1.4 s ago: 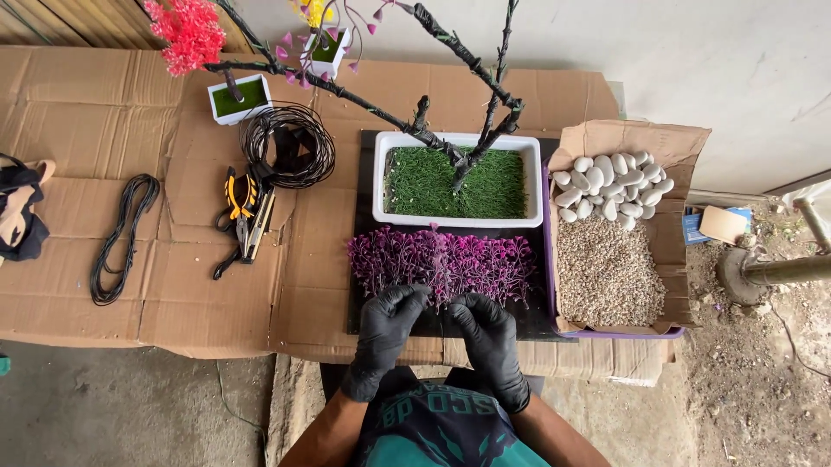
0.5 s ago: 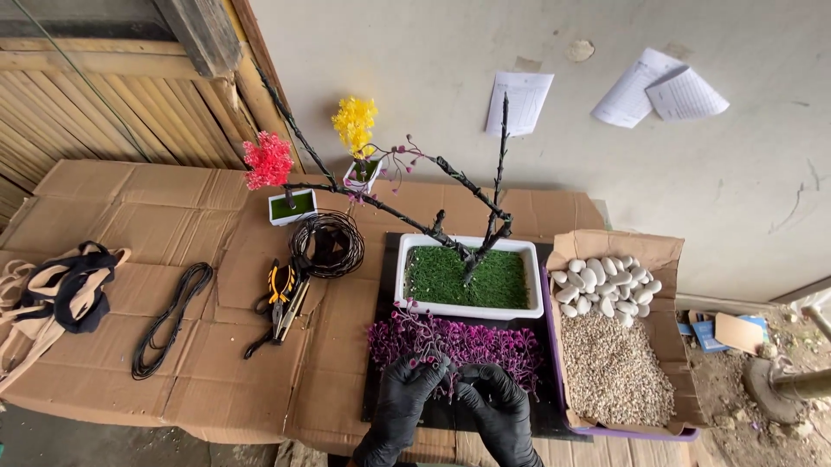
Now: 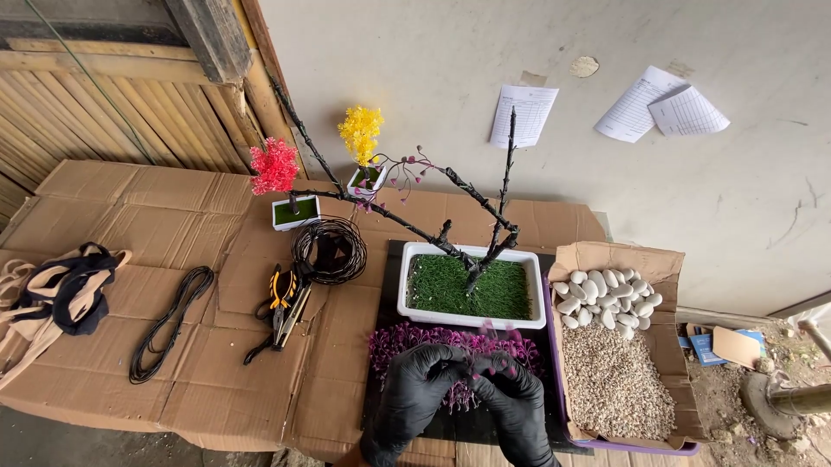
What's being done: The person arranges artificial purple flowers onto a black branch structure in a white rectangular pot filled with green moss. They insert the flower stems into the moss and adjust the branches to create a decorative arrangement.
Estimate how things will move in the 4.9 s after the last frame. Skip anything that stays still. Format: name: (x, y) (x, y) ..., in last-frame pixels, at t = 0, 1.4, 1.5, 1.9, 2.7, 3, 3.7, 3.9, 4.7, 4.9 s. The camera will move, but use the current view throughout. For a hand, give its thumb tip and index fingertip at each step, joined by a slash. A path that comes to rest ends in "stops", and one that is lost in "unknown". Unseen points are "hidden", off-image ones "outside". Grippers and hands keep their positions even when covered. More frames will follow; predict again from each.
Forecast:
purple artificial flower sprig: (491, 348) (583, 349) (583, 348) (581, 306) (502, 107) (477, 112) (452, 130) (450, 133) (435, 139) (443, 136)
left hand: (471, 371)/(468, 353) (444, 211)/(442, 170) (444, 205)/(448, 167) (444, 199)/(452, 177) (467, 191)/(469, 183) (469, 198)/(473, 190) (475, 198)/(471, 184) stops
right hand: (470, 381)/(474, 364) (539, 385)/(542, 373) (539, 383)/(547, 372) (546, 344)/(548, 334) (479, 162)/(482, 167) (472, 163)/(474, 165) (467, 164)/(468, 167) (470, 165)/(472, 166) (467, 178)/(472, 174) (468, 178)/(472, 176)

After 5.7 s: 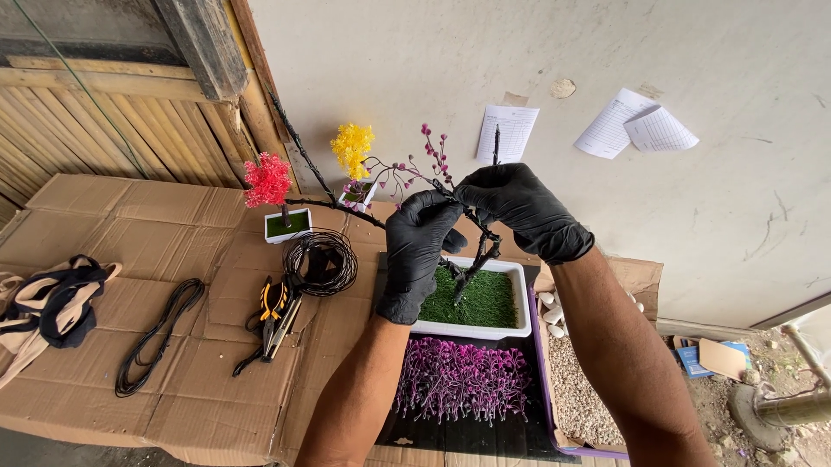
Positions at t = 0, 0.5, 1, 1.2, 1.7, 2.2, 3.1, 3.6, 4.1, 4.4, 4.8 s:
left hand: (463, 208)/(464, 206) (459, 208)/(449, 195) (458, 209)/(449, 197) (459, 209)/(450, 197) (450, 222)/(444, 209) (411, 337)/(410, 333) (430, 399)/(426, 396) (416, 392)/(421, 395) (432, 426)/(430, 413) (430, 431)/(437, 423) (445, 421)/(453, 413)
right hand: (453, 190)/(458, 186) (451, 192)/(458, 187) (456, 192)/(460, 186) (452, 193)/(458, 185) (470, 191)/(474, 185) (474, 365)/(477, 358) (451, 398)/(458, 377) (449, 397)/(453, 380) (438, 388)/(436, 394) (442, 394)/(429, 395) (441, 396)/(434, 400)

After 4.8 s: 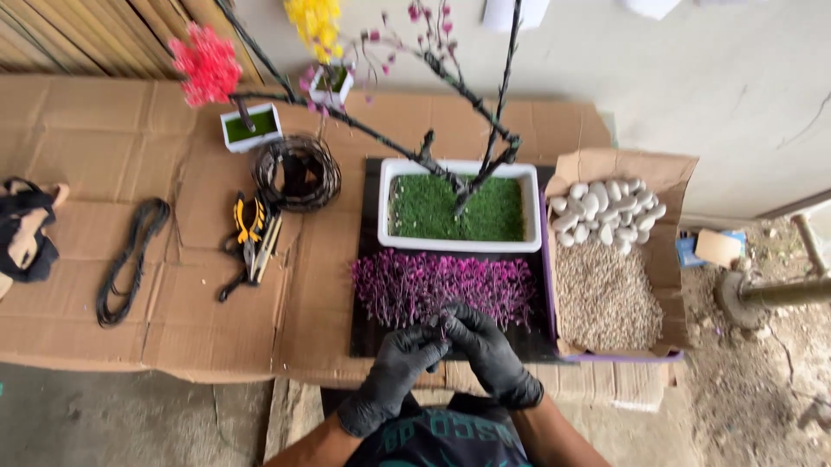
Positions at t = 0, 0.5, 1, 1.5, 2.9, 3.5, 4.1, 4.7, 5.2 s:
purple artificial flower sprig: (443, 315) (421, 290) (422, 254) (473, 196) hidden hidden hidden hidden hidden
left hand: (448, 343)/(456, 334) (464, 299)/(456, 296) (477, 284)/(473, 273) (476, 210)/(494, 188) (452, 71)/(418, 91) (439, 74)/(422, 63) (431, 83)/(421, 62) (423, 67)/(415, 53) (435, 75)/(436, 57)
right hand: (443, 322)/(435, 325) (471, 304)/(475, 298) (491, 286)/(493, 281) (518, 192)/(523, 192) (475, 78)/(473, 71) (474, 80)/(472, 71) stops

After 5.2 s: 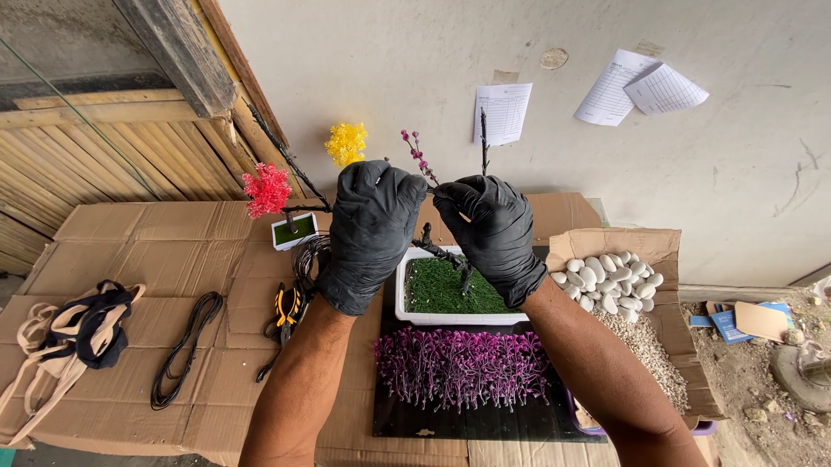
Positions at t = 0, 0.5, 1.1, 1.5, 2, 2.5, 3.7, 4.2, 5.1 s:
purple artificial flower sprig: hidden hidden (379, 208) (376, 200) (382, 201) (389, 200) (387, 187) stops
purple artificial flower sprig: (386, 170) (386, 170) (386, 170) (386, 170) (386, 170) (387, 167) (376, 151) (372, 148) (367, 159)
left hand: (424, 190)/(422, 179) (425, 193)/(415, 185) (333, 207)/(327, 187) (353, 269)/(351, 256) (396, 378)/(392, 366) (395, 400)/(392, 390) (385, 199)/(368, 185) (387, 206)/(372, 197) (381, 191)/(361, 184)
right hand: (442, 194)/(440, 186) (440, 193)/(443, 185) (417, 187)/(419, 181) (441, 196)/(431, 175) (410, 169)/(408, 166) (411, 175)/(413, 172) (405, 167)/(412, 169) (401, 170)/(406, 169) (398, 175)/(408, 171)

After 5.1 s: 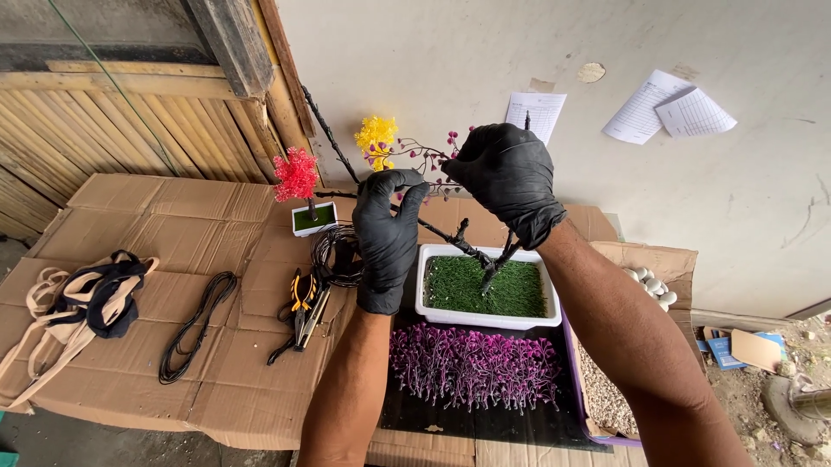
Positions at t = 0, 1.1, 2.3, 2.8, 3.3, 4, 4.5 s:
purple artificial flower sprig: (400, 152) (417, 139) (406, 172) (408, 165) (410, 163) (401, 175) (398, 169)
left hand: (431, 180)/(414, 171) (442, 182)/(429, 172) (381, 181)/(397, 170) (436, 202)/(440, 183) (422, 197)/(419, 179) (424, 202)/(412, 183) (393, 201)/(382, 177)
right hand: (451, 165)/(460, 163) (452, 162)/(460, 152) (453, 172)/(455, 159) (458, 166)/(461, 157) (458, 169)/(462, 159) (483, 163)/(481, 152) (488, 198)/(486, 184)

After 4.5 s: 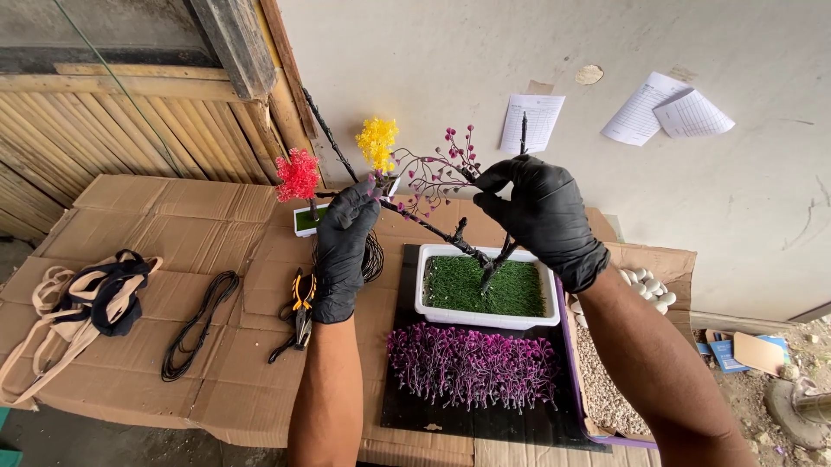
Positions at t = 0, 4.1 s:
purple artificial flower sprig: (395, 169) (412, 113)
left hand: (390, 200)/(379, 176) (426, 141)/(422, 137)

